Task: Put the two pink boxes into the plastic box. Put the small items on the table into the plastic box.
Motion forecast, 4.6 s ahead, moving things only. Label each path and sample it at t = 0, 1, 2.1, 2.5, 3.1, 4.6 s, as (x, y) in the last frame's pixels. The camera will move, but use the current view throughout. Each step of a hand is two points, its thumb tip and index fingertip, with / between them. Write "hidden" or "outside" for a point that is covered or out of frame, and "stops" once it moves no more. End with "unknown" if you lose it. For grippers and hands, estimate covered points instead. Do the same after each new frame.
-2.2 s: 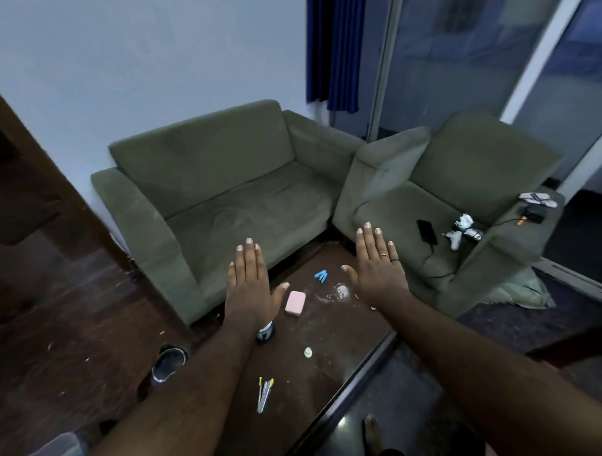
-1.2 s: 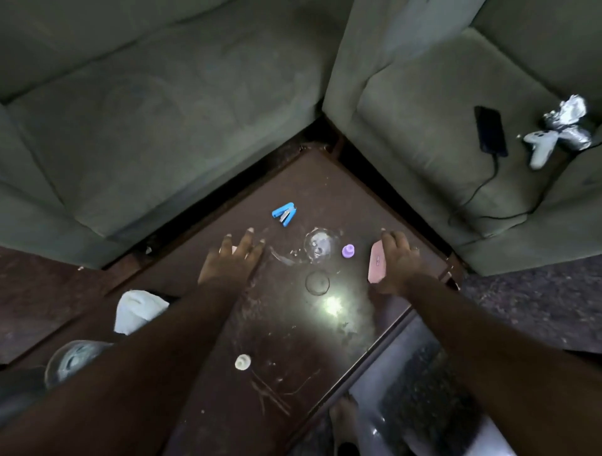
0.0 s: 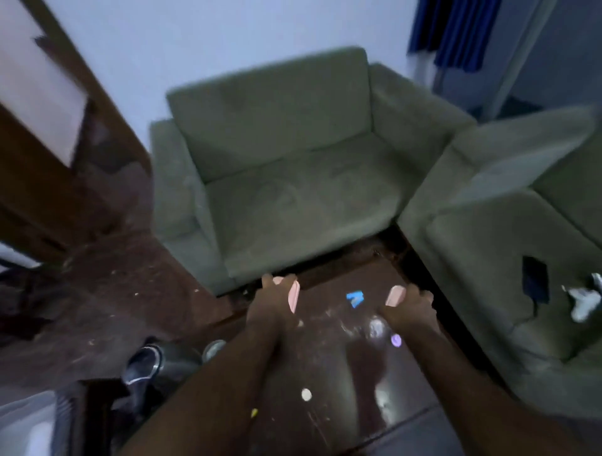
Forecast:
pink box: (290, 293) outside outside outside outside outside
pink box: (397, 296) outside outside outside stops
left hand: (303, 328)/(293, 283) outside outside outside (57, 427)/(20, 382) (257, 425)/(247, 399)
right hand: (375, 309)/(405, 296) outside outside outside (81, 428)/(115, 357) (350, 347)/(349, 321)

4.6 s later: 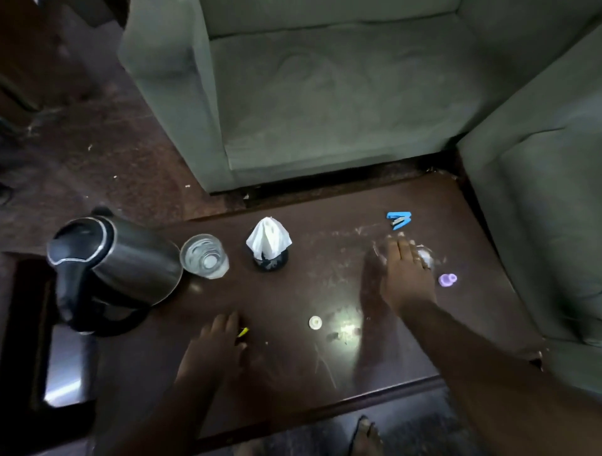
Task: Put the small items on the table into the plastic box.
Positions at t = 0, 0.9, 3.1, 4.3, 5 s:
small blue stapler: (399, 220) (440, 235) hidden hidden outside
small purple bottle: (447, 279) (447, 279) hidden hidden outside
small yellow bottle with cream cap: (315, 322) (324, 312) hidden outside outside
bunch of pens with yellow caps: (242, 333) hidden hidden hidden outside
left hand: (244, 346)/(235, 313) (337, 338)/(327, 313) unknown
right hand: (389, 274)/(393, 240) (428, 250)/(441, 229) unknown

